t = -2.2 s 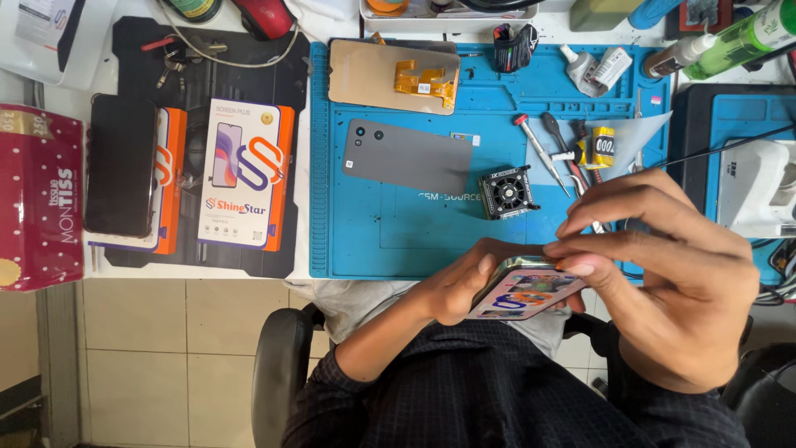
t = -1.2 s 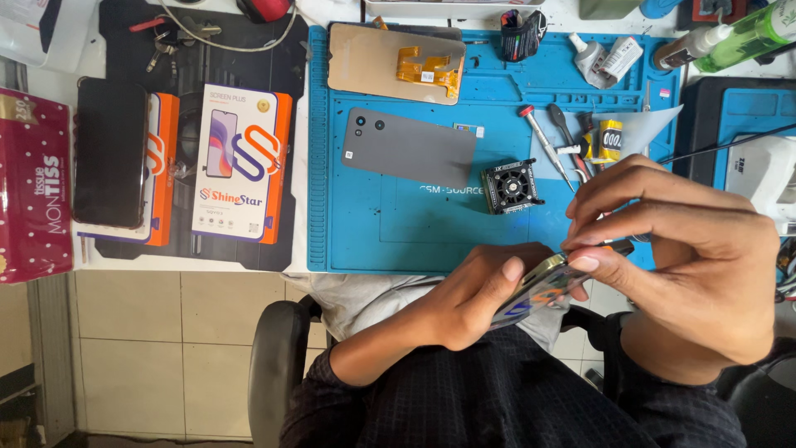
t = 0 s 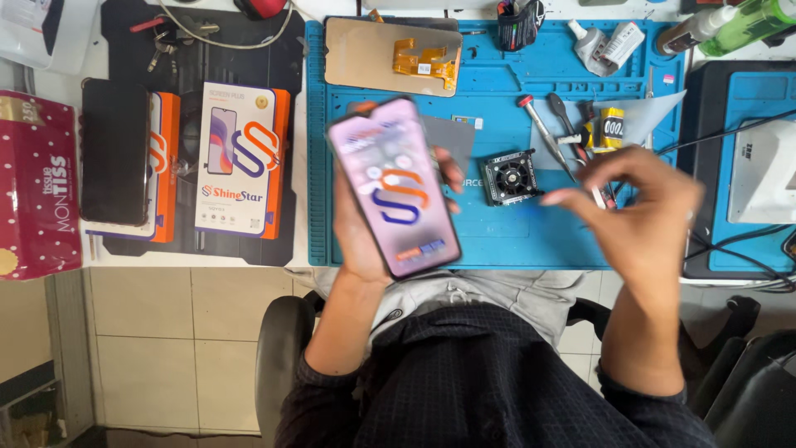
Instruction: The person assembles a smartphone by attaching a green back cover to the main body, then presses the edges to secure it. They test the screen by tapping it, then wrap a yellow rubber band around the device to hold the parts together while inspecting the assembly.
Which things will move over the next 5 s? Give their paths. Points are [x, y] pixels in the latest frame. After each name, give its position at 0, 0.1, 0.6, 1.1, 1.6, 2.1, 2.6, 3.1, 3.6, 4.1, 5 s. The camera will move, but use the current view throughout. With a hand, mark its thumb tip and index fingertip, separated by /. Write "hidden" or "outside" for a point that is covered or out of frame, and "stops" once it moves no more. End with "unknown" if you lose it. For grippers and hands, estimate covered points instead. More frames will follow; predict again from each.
smartphone body: [393, 189] [380, 184] [424, 187] [462, 193] [507, 163] [496, 163] [493, 164] [498, 170] [485, 151] [398, 125] [286, 167]
green phone back cover with grey inside: [448, 139] [448, 139] [448, 139] [448, 139] [448, 139] [448, 139] [448, 139] [448, 139] [448, 139] [448, 139] [387, 128]
small green and black fan unit: [510, 177] [510, 177] [558, 216] [619, 255] [637, 224] [618, 151] [606, 138] [596, 123] [579, 155] [536, 173] hidden
left hand: [337, 153]/[421, 143] [323, 160]/[413, 148] [369, 157]/[456, 144] [456, 146]/[489, 162] [437, 139]/[486, 121] [443, 150]/[495, 119] [460, 158]/[497, 122] [469, 163]/[504, 136] [441, 141]/[504, 130] [359, 126]/[398, 83] [246, 185]/[276, 129]
right hand: [544, 187]/[581, 180] [518, 221]/[558, 144] [536, 248]/[586, 170] [585, 294]/[665, 192] [619, 264]/[668, 181] [585, 189]/[644, 108] [569, 177]/[632, 91] [558, 170]/[614, 78] [551, 197]/[584, 113] [522, 222]/[539, 141] [430, 165]/[424, 99]

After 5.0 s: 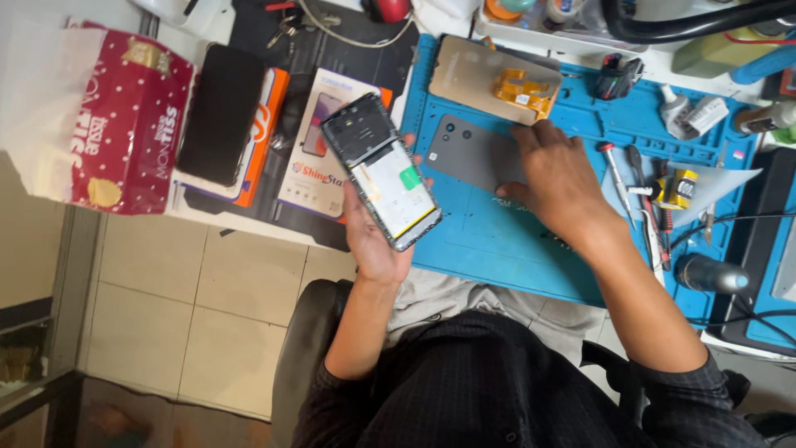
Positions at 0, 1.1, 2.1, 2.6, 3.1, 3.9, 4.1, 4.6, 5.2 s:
smartphone body: [381, 172] [465, 171] [476, 173] [491, 192] [529, 239] [547, 258] [547, 259] [555, 247] [563, 233]
green phone back cover with grey inside: [479, 156] [464, 165] [475, 171] [490, 193] [530, 243] [549, 264] [549, 263] [558, 251] [567, 236]
left hand: [341, 181]/[380, 134] [422, 195]/[452, 153] [438, 195]/[466, 122] [454, 203]/[483, 139] [486, 248]/[521, 232] [505, 265]/[514, 271] [505, 262]/[519, 265] [522, 266]/[518, 263] [518, 261]/[522, 238]
right hand: [506, 198]/[517, 135] [456, 208]/[470, 155] [460, 216]/[481, 166] [508, 202]/[544, 154] [570, 201]/[569, 177] [563, 235]/[584, 215] [567, 232]/[577, 218] [593, 213]/[603, 203] [610, 185]/[620, 174]

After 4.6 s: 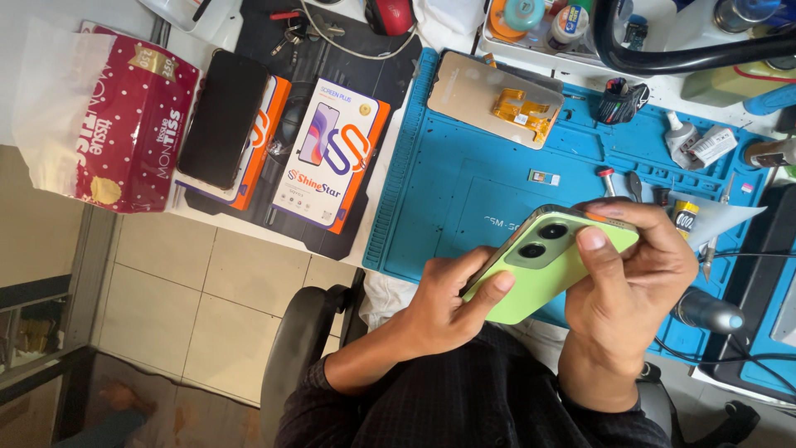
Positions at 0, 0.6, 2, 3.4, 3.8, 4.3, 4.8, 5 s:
smartphone body: [545, 260] [554, 247] [594, 206] [612, 203] [610, 195] [607, 189] [614, 188] [604, 186]
green phone back cover with grey inside: [546, 265] [556, 250] [596, 208] [615, 206] [613, 197] [610, 192] [617, 191] [606, 189]
left hand: [510, 277]/[508, 273] [506, 271]/[513, 248] [506, 254]/[517, 230] [517, 272]/[526, 228] [512, 272]/[523, 230] [510, 273]/[523, 224] [506, 256]/[518, 219] [500, 253]/[513, 217]
right hand: [585, 228]/[596, 220] [605, 201]/[616, 190] [560, 204]/[601, 158] [557, 221]/[607, 183] [555, 216]/[609, 163] [560, 209]/[603, 177] [559, 203]/[611, 161] [551, 200]/[592, 176]

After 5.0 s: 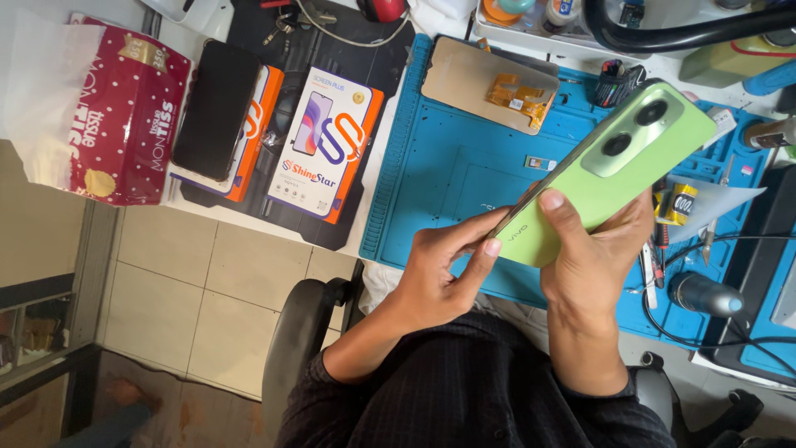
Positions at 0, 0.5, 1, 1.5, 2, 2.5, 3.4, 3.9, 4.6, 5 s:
smartphone body: [598, 173] [416, 107] [194, 168] [160, 236] [186, 248] [313, 207] [337, 212] [292, 256] [271, 282] [278, 283]
green phone back cover with grey inside: [601, 175] [416, 107] [194, 168] [160, 236] [186, 248] [313, 207] [333, 213] [288, 258] [269, 283] [276, 284]
left hand: [497, 242]/[509, 207] [375, 228]/[373, 183] [261, 280]/[219, 238] [235, 325]/[160, 283] [276, 326]/[214, 286] [341, 298]/[336, 260] [402, 279]/[352, 209] [335, 292]/[294, 239] [255, 273]/[197, 239] [239, 271]/[188, 246]
right hand: [546, 188]/[587, 163] [392, 213]/[415, 142] [260, 268]/[252, 171] [258, 286]/[228, 213] [287, 297]/[257, 229] [399, 275]/[384, 216] [424, 281]/[419, 246] [384, 302]/[375, 272] [367, 313]/[354, 281] [379, 304]/[367, 273]

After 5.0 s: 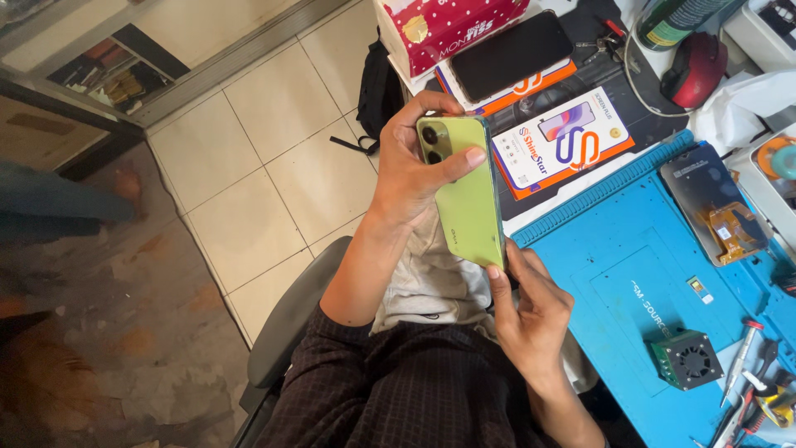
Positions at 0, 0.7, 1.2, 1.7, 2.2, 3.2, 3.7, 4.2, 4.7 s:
smartphone body: [464, 189] [460, 199] [448, 211] [438, 206] [458, 215] [474, 210] [541, 230] [615, 288] [662, 337]
green phone back cover with grey inside: [461, 189] [458, 199] [447, 214] [437, 210] [457, 218] [471, 212] [538, 231] [612, 289] [660, 338]
left hand: [480, 156]/[461, 115] [470, 152]/[471, 131] [470, 190]/[472, 166] [452, 163]/[457, 152] [481, 177]/[489, 161] [496, 156]/[504, 151] [577, 173]/[583, 170] [641, 240]/[655, 228] [647, 266]/[651, 256]
right hand: [493, 267]/[506, 240] [488, 270]/[498, 245] [475, 195]/[480, 184] [467, 204]/[472, 178] [490, 220]/[499, 195] [509, 273]/[534, 241] [559, 317]/[603, 292] [625, 376]/[681, 364] [722, 419]/[761, 434]

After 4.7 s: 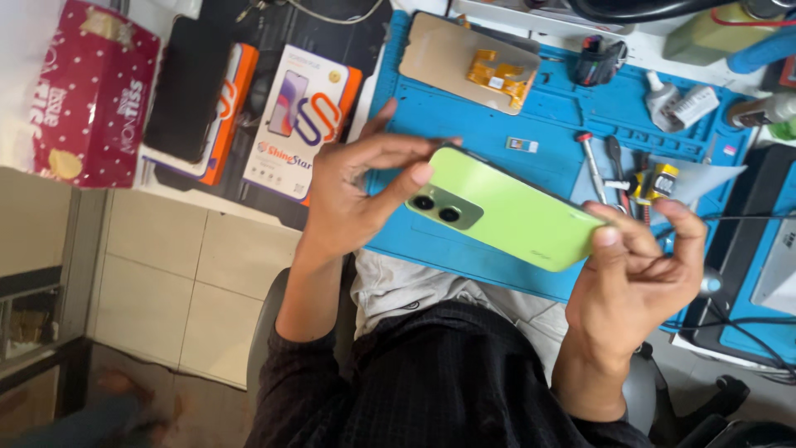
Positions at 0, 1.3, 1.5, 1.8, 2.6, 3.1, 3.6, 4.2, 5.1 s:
smartphone body: [504, 208] [561, 242] [547, 250] [544, 251] [527, 249] [512, 226] [501, 222] [487, 210] [574, 254]
green phone back cover with grey inside: [502, 210] [558, 250] [545, 256] [542, 256] [527, 251] [511, 229] [497, 224] [484, 215] [576, 260]
left hand: [430, 169]/[429, 152] [547, 238]/[535, 206] [530, 229]/[526, 209] [519, 221]/[518, 207] [490, 187]/[499, 188] [471, 174]/[474, 172] [555, 233]/[523, 169] [490, 186]/[471, 161] [540, 250]/[543, 236]
right hand: [608, 228]/[650, 209] [576, 234]/[633, 211] [583, 244]/[609, 226] [594, 244]/[613, 211] [562, 261]/[602, 207] [557, 262]/[598, 211] [562, 262]/[637, 209] [574, 277]/[618, 226] [670, 254]/[717, 206]

